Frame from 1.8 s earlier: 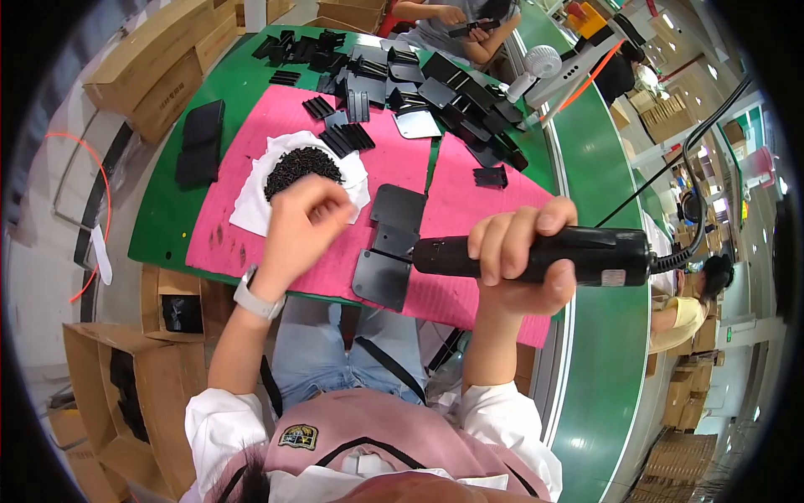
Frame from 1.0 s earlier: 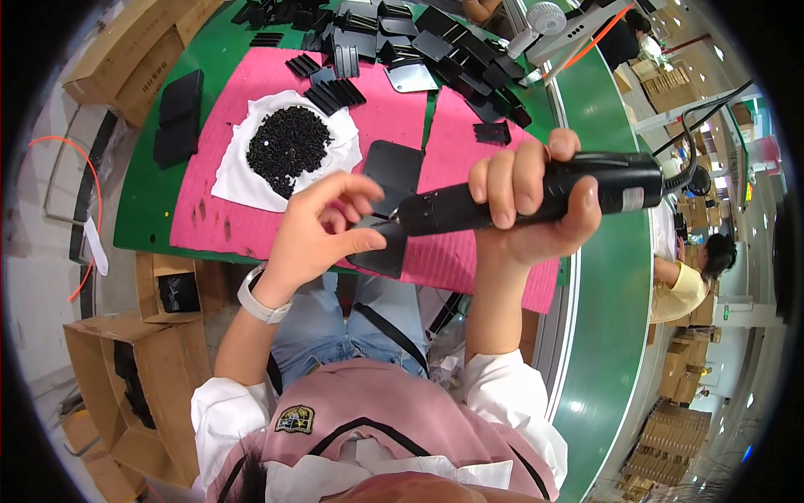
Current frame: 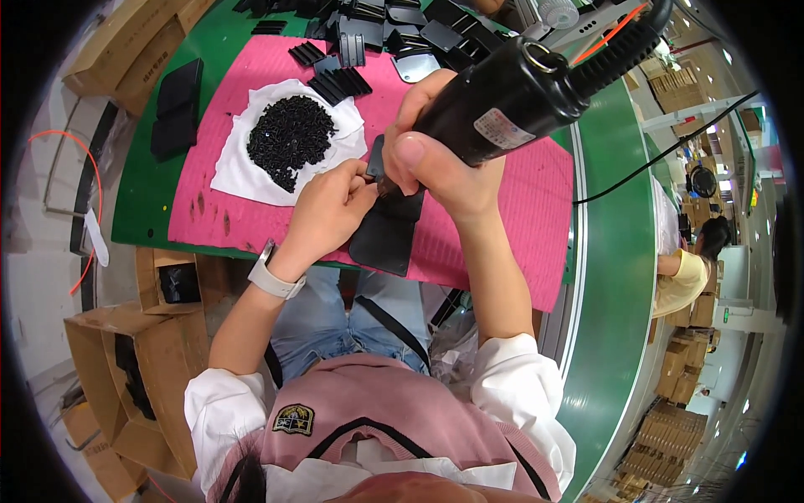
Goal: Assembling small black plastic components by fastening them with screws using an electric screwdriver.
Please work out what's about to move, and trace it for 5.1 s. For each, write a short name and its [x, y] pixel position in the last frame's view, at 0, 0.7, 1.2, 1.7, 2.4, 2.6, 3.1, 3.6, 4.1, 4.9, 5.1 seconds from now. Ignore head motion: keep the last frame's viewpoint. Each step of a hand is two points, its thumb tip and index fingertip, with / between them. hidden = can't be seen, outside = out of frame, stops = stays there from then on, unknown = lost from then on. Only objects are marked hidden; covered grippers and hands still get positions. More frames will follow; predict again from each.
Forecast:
black electric screwdriver: [484, 116] [555, 192] [587, 200] stops
black plastic plate assembly: [387, 211] [384, 223] [347, 247] [114, 294] hidden hidden hidden hidden hidden hidden hidden
black plastic hinged plate: hidden hidden hidden hidden [501, 72] [476, 64] [384, 131] [385, 154] [395, 173] stops
small black ribbed plastic piece: hidden hidden hidden hidden hidden hidden hidden hidden hidden [436, 166] [418, 155]
left hand: [371, 190]/[364, 181] [356, 222]/[336, 183] [334, 236]/[291, 167] [103, 292]/[109, 275] [82, 310]/[83, 295] [204, 185]/[211, 162] [373, 113]/[381, 100] [372, 130]/[386, 116] [397, 146]/[408, 134] [389, 128]/[407, 131] [380, 123]/[403, 127]
right hand: [393, 141]/[410, 118] [545, 184]/[569, 171] [352, 269]/[363, 234] [409, 187]/[395, 181] [534, 81]/[534, 75] [518, 108]/[522, 83] [493, 146]/[500, 125] [524, 118]/[524, 117] [504, 80]/[511, 74] [442, 155]/[428, 144] [402, 158]/[410, 143]

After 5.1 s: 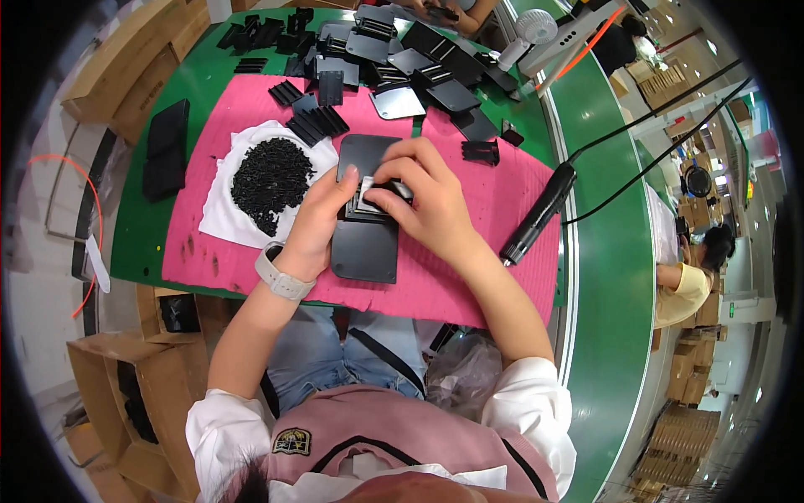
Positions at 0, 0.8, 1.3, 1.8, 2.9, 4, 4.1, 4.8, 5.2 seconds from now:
black electric screwdriver: [538, 215] [538, 215] [528, 207] [539, 218] [537, 217] [511, 179] [511, 179] [548, 237] [526, 232]
black plastic hinged plate: [367, 210] [377, 227] stops
small black ribbed plastic piece: [387, 196] [384, 228] [386, 218] stops
left hand: [350, 165]/[374, 166] [394, 210]/[390, 178] [277, 160]/[263, 141] [262, 149]/[255, 147] [376, 254]/[367, 247] [377, 200]/[363, 191] [378, 200]/[364, 191] [287, 170]/[276, 162] [268, 159]/[261, 156]
right hand: [373, 199]/[378, 185] [446, 198]/[453, 180] [521, 173]/[554, 175] [537, 195]/[541, 182] [602, 207]/[547, 138] [448, 196]/[453, 150] [451, 194]/[453, 149] [587, 260]/[546, 189] [521, 247]/[501, 182]

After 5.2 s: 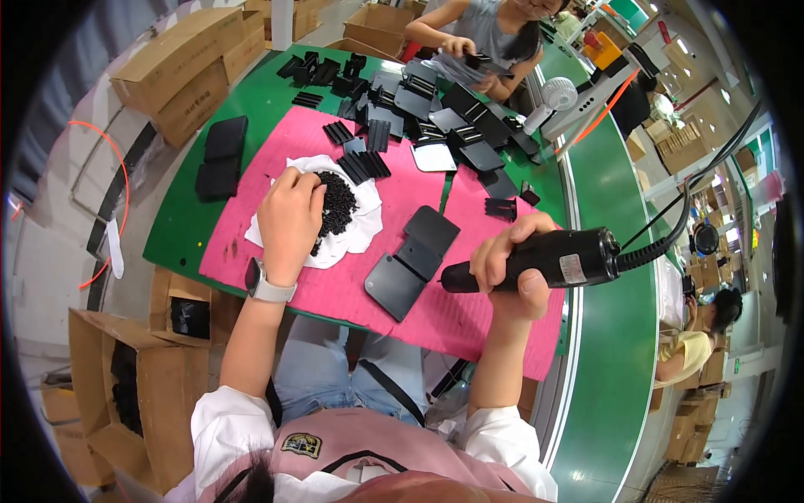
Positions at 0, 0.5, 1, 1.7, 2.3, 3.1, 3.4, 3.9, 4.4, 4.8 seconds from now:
black electric screwdriver: [534, 264] [545, 261] [532, 270] [503, 199] [483, 182] [538, 269] [547, 273] stops
black plastic hinged plate: [412, 263] [412, 263] [412, 263] [412, 263] [412, 263] [424, 261] [425, 305] [276, 349] hidden hidden
left hand: [321, 188]/[315, 185] [369, 239]/[369, 236] [386, 273]/[393, 266] [406, 241]/[400, 227] [400, 243]/[394, 238] [407, 275]/[403, 242] [403, 302]/[405, 282] [252, 332]/[252, 342] [97, 376]/[103, 371] [110, 307]/[115, 292]
right hand: [530, 279]/[518, 231] [610, 289]/[570, 214] [606, 302]/[557, 220] [477, 190]/[476, 170] [437, 190]/[437, 169] [534, 259]/[560, 235] [428, 317]/[428, 269] [345, 343]/[342, 343] [363, 289]/[364, 277] [429, 131]/[437, 106]

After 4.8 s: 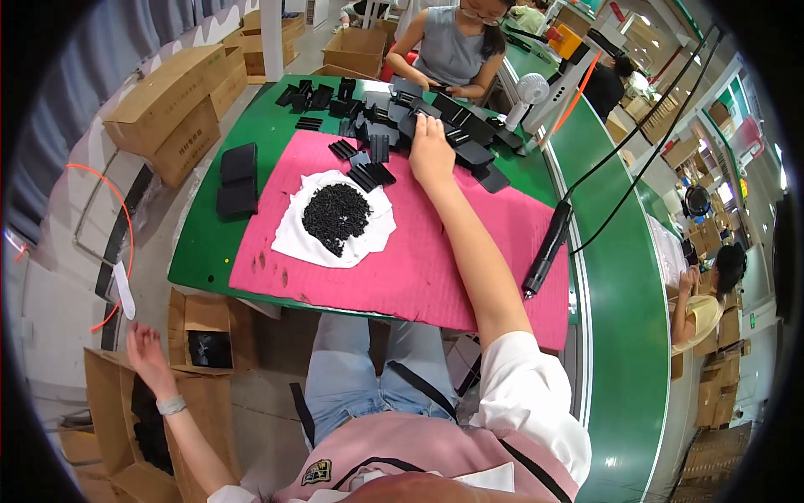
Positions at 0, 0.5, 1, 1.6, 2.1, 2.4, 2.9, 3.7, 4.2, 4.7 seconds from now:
black electric screwdriver: [548, 249] [548, 249] [548, 249] [548, 249] [548, 249] [548, 249] [548, 249] [541, 244] [562, 220] [552, 240]
black plastic hinged plate: [425, 123] [331, 246] [306, 258] [393, 218] [389, 220] [389, 221] [422, 257] stops
small black ribbed plastic piece: [379, 175] [379, 175] [389, 173] [407, 203] [397, 216] [392, 220] [427, 250] stops
left hand: [133, 337]/[136, 323] [313, 244]/[314, 218] [291, 253]/[291, 227] [392, 223]/[378, 189] [384, 221]/[370, 195] [385, 223]/[373, 196] [382, 227]/[376, 215] [329, 202]/[327, 200] [394, 237]/[403, 236] [419, 258]/[428, 256]
right hand: [419, 139]/[423, 115] [359, 301]/[340, 268] [399, 172]/[397, 163] [423, 196]/[424, 196] [413, 212]/[416, 213] [409, 216]/[422, 210] [434, 254]/[447, 241] [534, 227]/[557, 223] [599, 211]/[563, 155] [600, 248]/[576, 186]

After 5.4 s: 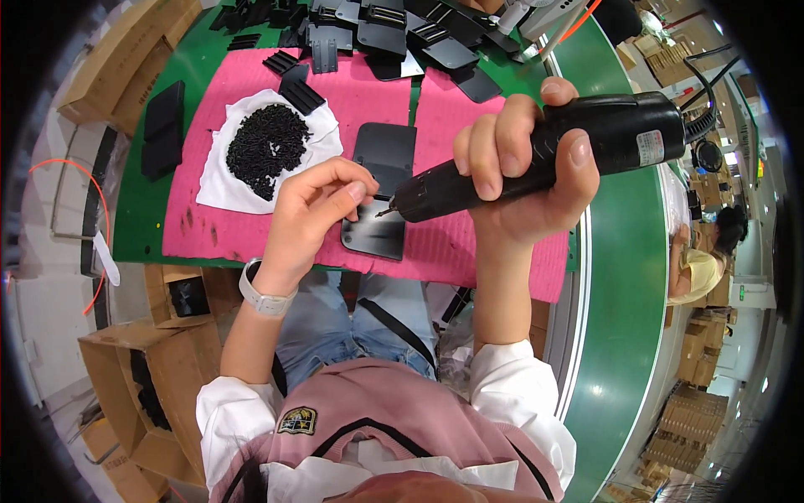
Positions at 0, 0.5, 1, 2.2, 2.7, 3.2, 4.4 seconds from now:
black electric screwdriver: [540, 157] [531, 120] [515, 107] [502, 104] [536, 175] [532, 141] [500, 122]
left hand: [361, 186]/[372, 189] [363, 167]/[350, 154] [372, 172]/[362, 159] [368, 170]/[355, 160] [268, 138]/[255, 129] [263, 123]/[253, 128] [352, 172]/[350, 159]
right hand: [591, 146]/[551, 78] [486, 116]/[490, 80] [446, 121]/[456, 91] [423, 127]/[442, 103] [555, 195]/[522, 126] [518, 156]/[486, 97] [536, 103]/[493, 54]

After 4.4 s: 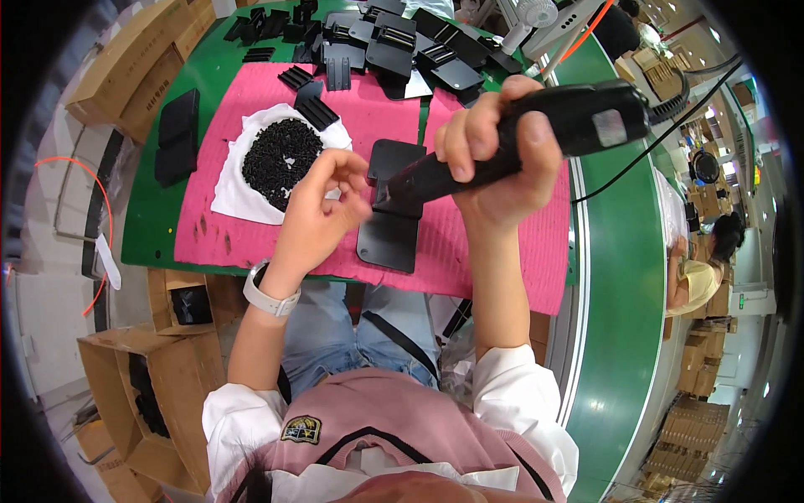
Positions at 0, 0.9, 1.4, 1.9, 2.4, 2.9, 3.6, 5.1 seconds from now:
black electric screwdriver: [513, 145] [460, 111] [531, 132] [537, 187] stops
black plastic hinged plate: [392, 207] [392, 207] [392, 205] [426, 242] [329, 283] [116, 383] hidden hidden
black plastic hinged plate: hidden hidden hidden hidden hidden hidden [278, 149] [358, 214]
small black ribbed plastic piece: hidden hidden [401, 199] [389, 242] [369, 319] hidden hidden hidden
small black ribbed plastic piece: [317, 112] [317, 112] [317, 112] [317, 112] [317, 112] [317, 112] hidden [365, 207]
left hand: [370, 186]/[366, 174] [376, 194]/[367, 187] [383, 195]/[364, 159] [396, 233]/[400, 203] [321, 248]/[334, 238] [109, 401]/[119, 392] [195, 221]/[220, 189] [346, 200]/[355, 187]
right hand: [541, 127]/[504, 82] [385, 141]/[401, 116] [500, 119]/[497, 79] [441, 247]/[440, 194] [410, 273]/[403, 289] [378, 106]/[380, 89] [348, 176]/[316, 141] [367, 234]/[367, 212]

